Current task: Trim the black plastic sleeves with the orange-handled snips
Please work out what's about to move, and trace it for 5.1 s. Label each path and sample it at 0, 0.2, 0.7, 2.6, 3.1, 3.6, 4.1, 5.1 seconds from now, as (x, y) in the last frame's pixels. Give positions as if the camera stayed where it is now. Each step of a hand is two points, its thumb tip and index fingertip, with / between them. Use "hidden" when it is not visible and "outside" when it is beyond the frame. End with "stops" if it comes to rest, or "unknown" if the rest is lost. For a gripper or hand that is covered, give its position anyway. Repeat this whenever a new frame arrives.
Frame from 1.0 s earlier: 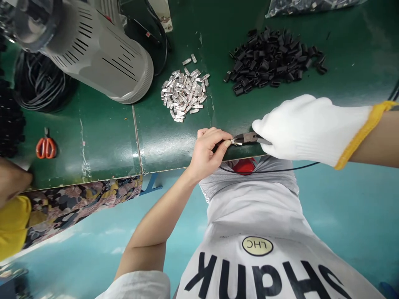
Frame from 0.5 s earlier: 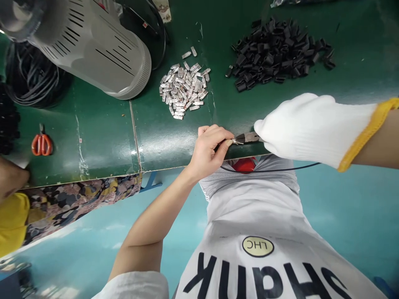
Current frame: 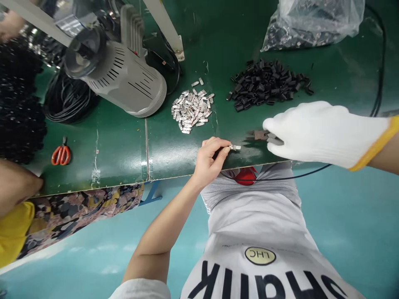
metal cutting pliers: (263, 135) (281, 98) (260, 119) (233, 140) (235, 137) (235, 141) (240, 135) (229, 140)
black cable with metal connector: (233, 147) (231, 146) (214, 136) (215, 137) (220, 137) (219, 138) (216, 137) (210, 135)
left hand: (230, 148)/(233, 149) (229, 148)/(230, 147) (213, 138)/(220, 148) (216, 138)/(221, 150) (220, 140)/(225, 153) (218, 139)/(223, 152) (217, 138)/(222, 152) (210, 138)/(218, 151)
right hand: (270, 124)/(285, 130) (261, 125)/(263, 121) (246, 134)/(253, 117) (242, 145)/(252, 140) (245, 145)/(252, 133) (243, 144)/(254, 138) (244, 148)/(256, 136) (238, 145)/(247, 142)

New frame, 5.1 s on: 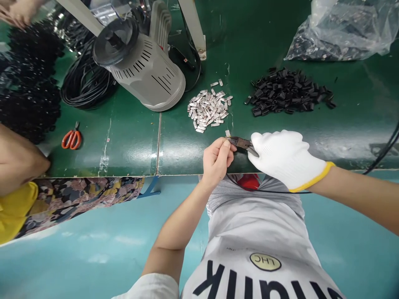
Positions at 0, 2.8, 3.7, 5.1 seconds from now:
metal cutting pliers: (244, 145) (266, 136) (285, 140) hidden
black cable with metal connector: (228, 138) (257, 146) (252, 155) (250, 154)
left hand: (229, 141)/(233, 154) (250, 153)/(256, 148) (251, 175)/(250, 156) (248, 173)/(248, 157)
right hand: (253, 151)/(262, 149) (292, 148)/(285, 126) (304, 157)/(295, 134) unknown

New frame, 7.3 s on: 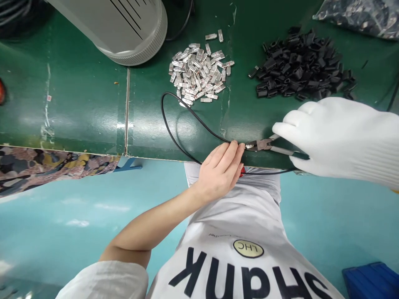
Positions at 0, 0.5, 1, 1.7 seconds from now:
left hand: (239, 168)/(246, 147) (239, 167)/(245, 147) (239, 167)/(245, 147) (240, 164)/(253, 157)

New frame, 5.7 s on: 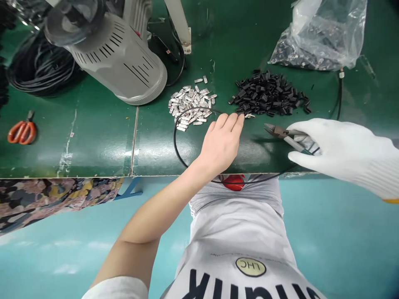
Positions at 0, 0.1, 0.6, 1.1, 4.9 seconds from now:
black cable with metal connector: (245, 116) (243, 122) (242, 128) (244, 144) (237, 150)
left hand: (236, 132)/(245, 115) (234, 139)/(242, 122) (232, 143)/(239, 130) (225, 162)/(244, 146) (231, 169)/(241, 155)
right hand: (290, 151)/(288, 132) (290, 151)/(290, 132) (288, 152)/(285, 137) (287, 156)/(285, 140) unknown

